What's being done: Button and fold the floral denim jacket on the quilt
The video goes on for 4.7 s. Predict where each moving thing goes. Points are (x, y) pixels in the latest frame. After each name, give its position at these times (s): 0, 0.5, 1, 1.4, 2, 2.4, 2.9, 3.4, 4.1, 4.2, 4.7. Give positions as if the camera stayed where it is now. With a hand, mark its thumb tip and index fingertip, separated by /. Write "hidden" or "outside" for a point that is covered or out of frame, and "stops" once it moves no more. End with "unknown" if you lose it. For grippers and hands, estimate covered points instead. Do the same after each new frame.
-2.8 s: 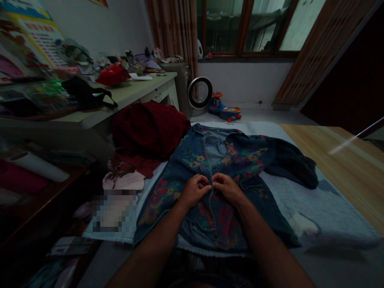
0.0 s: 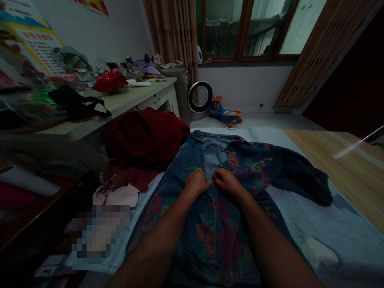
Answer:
left hand: (210, 181)/(206, 180) (207, 178)/(209, 180) (212, 177)/(211, 177) (212, 178)/(212, 178) (212, 181)/(212, 178) (213, 181)/(212, 181) (212, 181)/(211, 181) (213, 180)/(211, 181) (210, 178)/(210, 177) (211, 176)/(212, 171) (214, 182)/(214, 177)
right hand: (218, 180)/(214, 179) (216, 182)/(214, 181) (214, 178)/(215, 177) (214, 178)/(214, 177) (215, 179)/(214, 179) (214, 179)/(214, 177) (212, 177)/(216, 177) (213, 178)/(216, 176) (215, 183)/(215, 177) (219, 176)/(217, 174) (220, 172)/(218, 169)

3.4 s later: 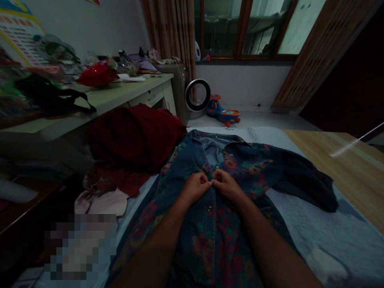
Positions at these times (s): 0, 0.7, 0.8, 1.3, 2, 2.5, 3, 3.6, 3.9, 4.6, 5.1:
left hand: (211, 184)/(208, 185) (207, 182)/(208, 181) (208, 179)/(210, 174) (212, 186)/(212, 181) (213, 196)/(213, 198) (215, 183)/(207, 180) (208, 181)/(211, 181) (212, 180)/(213, 178) (213, 178)/(214, 177) (215, 179)/(213, 177) (215, 181)/(214, 181)
right hand: (210, 182)/(214, 180) (213, 187)/(212, 181) (217, 179)/(215, 178) (219, 175)/(216, 171) (219, 182)/(216, 180) (220, 185)/(217, 184) (218, 179)/(218, 178) (215, 178)/(215, 178) (216, 177)/(218, 175) stops

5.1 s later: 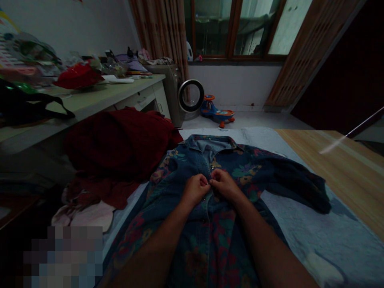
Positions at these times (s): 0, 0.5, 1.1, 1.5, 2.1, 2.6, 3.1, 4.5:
left hand: (208, 186)/(207, 186) (208, 182)/(206, 184) (212, 189)/(212, 184) (211, 181)/(210, 180) (212, 181)/(203, 173) (210, 176)/(203, 172) (203, 171)/(207, 167) (209, 170)/(207, 169)
right hand: (210, 182)/(212, 179) (209, 181)/(210, 176) (217, 177)/(211, 175) (218, 177)/(212, 172) (215, 172)/(212, 170) (214, 172)/(214, 171) (210, 170)/(208, 169) (210, 165)/(212, 166)

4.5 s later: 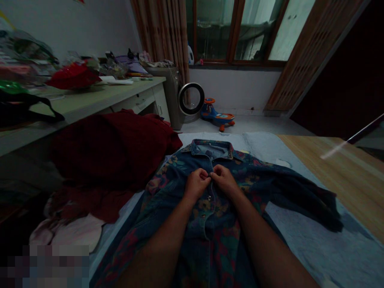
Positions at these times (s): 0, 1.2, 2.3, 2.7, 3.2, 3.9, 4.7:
right hand: (211, 174)/(213, 174) (220, 171)/(214, 166) (219, 170)/(216, 164) (219, 175)/(214, 176) (217, 178)/(215, 179) (216, 177)/(213, 175) (216, 176)/(214, 175)

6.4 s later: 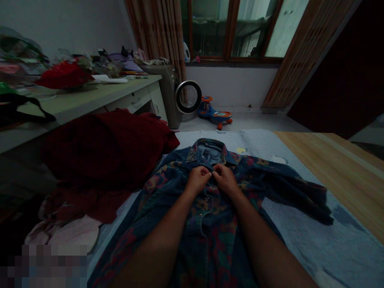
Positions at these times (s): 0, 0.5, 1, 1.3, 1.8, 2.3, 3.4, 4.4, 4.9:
left hand: (210, 174)/(210, 176) (209, 173)/(208, 174) (204, 172)/(204, 165) (202, 171)/(202, 159) (197, 161)/(201, 159) (200, 163)/(192, 156) (208, 170)/(212, 167) (208, 167)/(209, 168) (206, 168)/(208, 168)
right hand: (213, 172)/(212, 172) (214, 172)/(213, 170) (214, 171)/(214, 170) (225, 168)/(220, 159) (219, 161)/(215, 160) (215, 170)/(209, 165) (214, 163)/(212, 162) (210, 169)/(209, 165) (211, 168)/(209, 166)

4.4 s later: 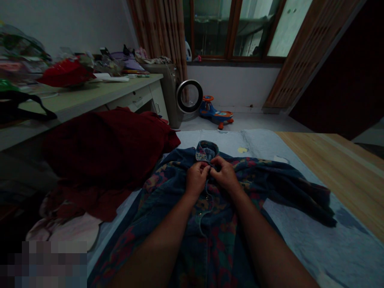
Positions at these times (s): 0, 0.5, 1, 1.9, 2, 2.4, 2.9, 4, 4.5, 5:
left hand: (209, 167)/(210, 167) (207, 168)/(209, 167) (207, 168)/(210, 168) (210, 170)/(210, 167) (210, 170)/(209, 167) (211, 171)/(210, 168) (205, 163)/(199, 160) (199, 174)/(207, 167) (197, 176)/(208, 174) (198, 159)/(195, 153)
right hand: (211, 169)/(210, 165) (212, 168)/(210, 166) (213, 167)/(209, 162) (212, 167)/(211, 164) (212, 167)/(211, 164) (212, 168)/(213, 164) (211, 172)/(210, 163) (220, 162)/(216, 161) (217, 163)/(219, 160) (220, 160)/(219, 162)

